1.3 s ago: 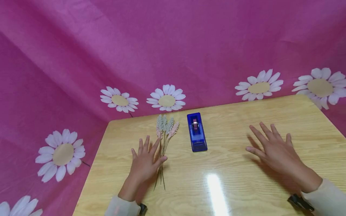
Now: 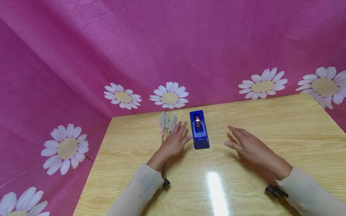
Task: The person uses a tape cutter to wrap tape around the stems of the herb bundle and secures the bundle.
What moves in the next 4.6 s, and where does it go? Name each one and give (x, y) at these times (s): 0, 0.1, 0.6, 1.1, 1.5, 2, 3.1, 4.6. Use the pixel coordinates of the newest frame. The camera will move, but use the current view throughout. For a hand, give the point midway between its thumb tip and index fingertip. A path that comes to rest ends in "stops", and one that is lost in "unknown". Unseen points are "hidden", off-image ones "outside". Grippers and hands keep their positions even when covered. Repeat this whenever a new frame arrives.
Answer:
left hand: (190, 127) (191, 126) (194, 121) stops
right hand: (227, 133) (224, 133) (215, 132) (205, 132) (202, 134) (201, 135) (201, 134) (203, 140)

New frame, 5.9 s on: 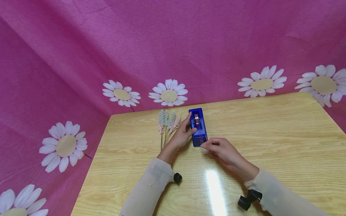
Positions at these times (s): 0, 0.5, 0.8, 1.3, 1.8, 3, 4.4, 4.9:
right hand: (203, 145) (203, 149) (203, 151) (204, 153) (204, 154) (204, 158) (210, 136) (206, 122)

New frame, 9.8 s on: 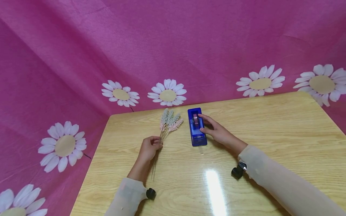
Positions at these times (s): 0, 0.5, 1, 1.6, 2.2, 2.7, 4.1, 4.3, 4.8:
bundle of pink and pale green herb sprigs: (165, 133) (164, 131) (165, 128) (172, 126) (179, 130) (186, 153) (203, 143) (204, 140) (215, 131)
left hand: (164, 140) (164, 137) (164, 134) (169, 135) (174, 139) (177, 154) (194, 143) (197, 141) (199, 138)

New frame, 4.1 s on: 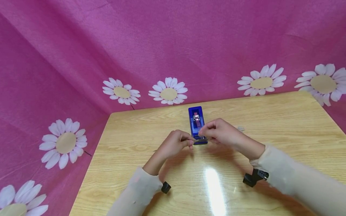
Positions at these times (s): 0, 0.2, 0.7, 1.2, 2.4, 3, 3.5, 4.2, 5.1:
bundle of pink and pale green herb sprigs: (205, 140) (206, 138) (218, 129) (214, 129) (214, 128) (213, 131) stops
left hand: (195, 141) (197, 140) (199, 137) (200, 137) (200, 137) (200, 139) (200, 138) (199, 138) (198, 134)
right hand: (201, 133) (200, 135) (199, 140) (201, 141) (201, 129) (202, 123) (200, 118) stops

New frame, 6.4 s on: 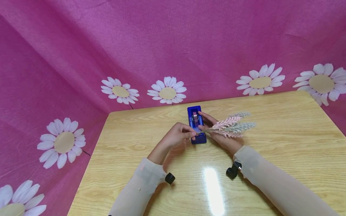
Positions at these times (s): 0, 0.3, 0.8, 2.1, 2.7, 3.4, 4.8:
bundle of pink and pale green herb sprigs: (210, 130) (209, 127) (208, 125) (209, 126) (208, 124) (208, 123) (211, 131)
left hand: (197, 133) (196, 133) (196, 131) (195, 130) (195, 130) (196, 126) (198, 134)

